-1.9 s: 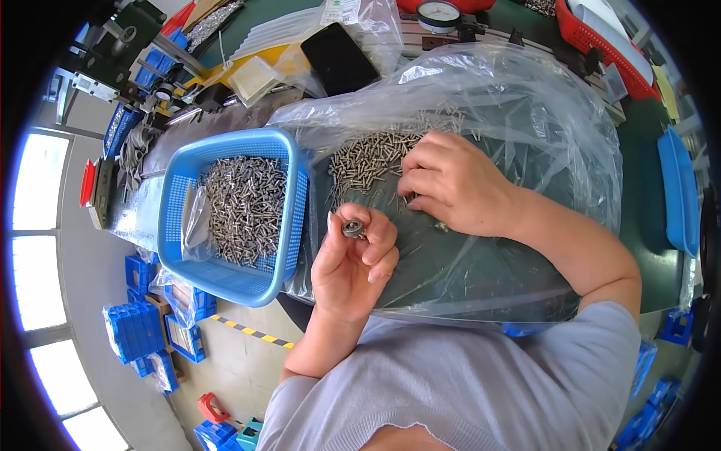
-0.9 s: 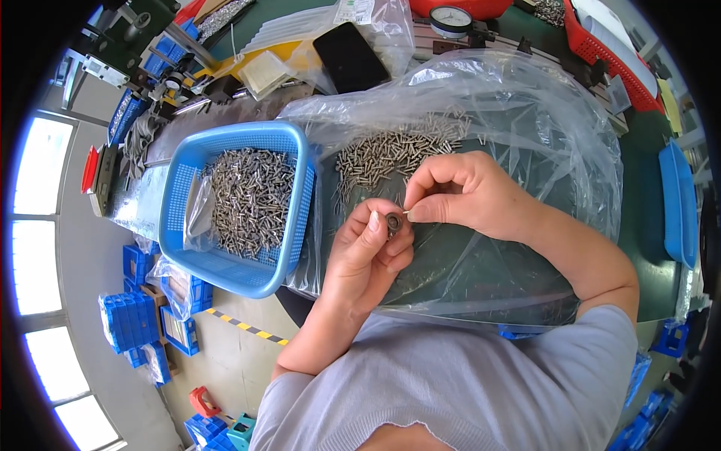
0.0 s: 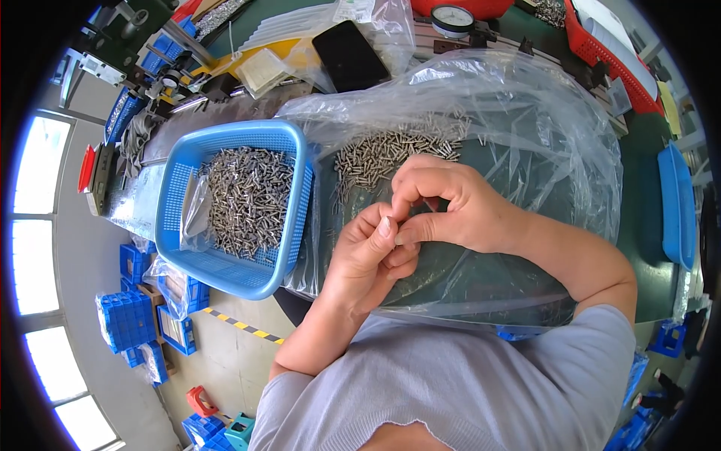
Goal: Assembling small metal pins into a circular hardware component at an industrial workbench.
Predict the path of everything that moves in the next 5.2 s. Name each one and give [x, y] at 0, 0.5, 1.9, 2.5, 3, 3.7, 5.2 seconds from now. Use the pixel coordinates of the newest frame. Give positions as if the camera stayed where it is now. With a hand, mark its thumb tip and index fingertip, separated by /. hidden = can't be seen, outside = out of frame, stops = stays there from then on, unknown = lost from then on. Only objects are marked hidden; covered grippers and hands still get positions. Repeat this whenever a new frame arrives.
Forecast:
small metal pin: hidden hidden hidden [412, 186] [403, 211] [396, 225] hidden
left hand: [382, 217]/[402, 220] [377, 209]/[401, 203] [361, 212]/[389, 200] [368, 214]/[392, 201] [373, 212]/[394, 207] [377, 212]/[404, 217] [375, 211]/[394, 208]
right hand: [403, 240]/[408, 216] [414, 210]/[420, 202] [423, 200]/[422, 192] [425, 179]/[425, 171] [410, 203]/[410, 204] [407, 230]/[403, 211] [407, 220]/[404, 212]

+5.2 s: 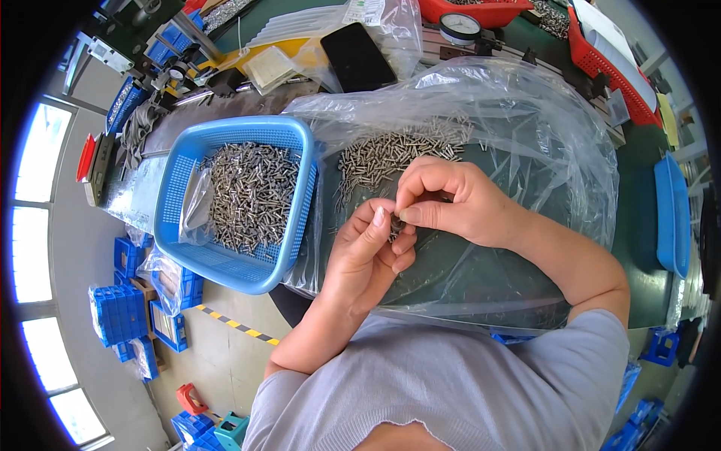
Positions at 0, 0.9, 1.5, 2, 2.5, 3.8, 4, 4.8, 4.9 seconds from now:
right hand: [409, 219]/[407, 211] [418, 202]/[421, 193] [426, 200]/[424, 190] [411, 212]/[410, 209] [406, 226]/[402, 210] [418, 216]/[420, 210] [417, 222]/[420, 214] [419, 186]/[418, 175] [421, 186]/[417, 172]

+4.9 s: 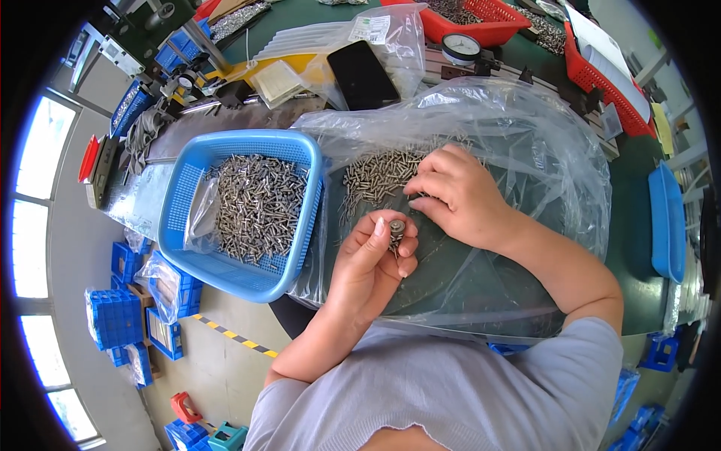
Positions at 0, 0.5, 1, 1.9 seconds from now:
left hand: [379, 221]/[399, 216] [381, 224]/[400, 218] [379, 225]/[395, 221] [393, 228]/[405, 233]
right hand: [422, 202]/[419, 188] [424, 202]/[422, 192] [421, 213]/[428, 205] [409, 253]/[411, 230]

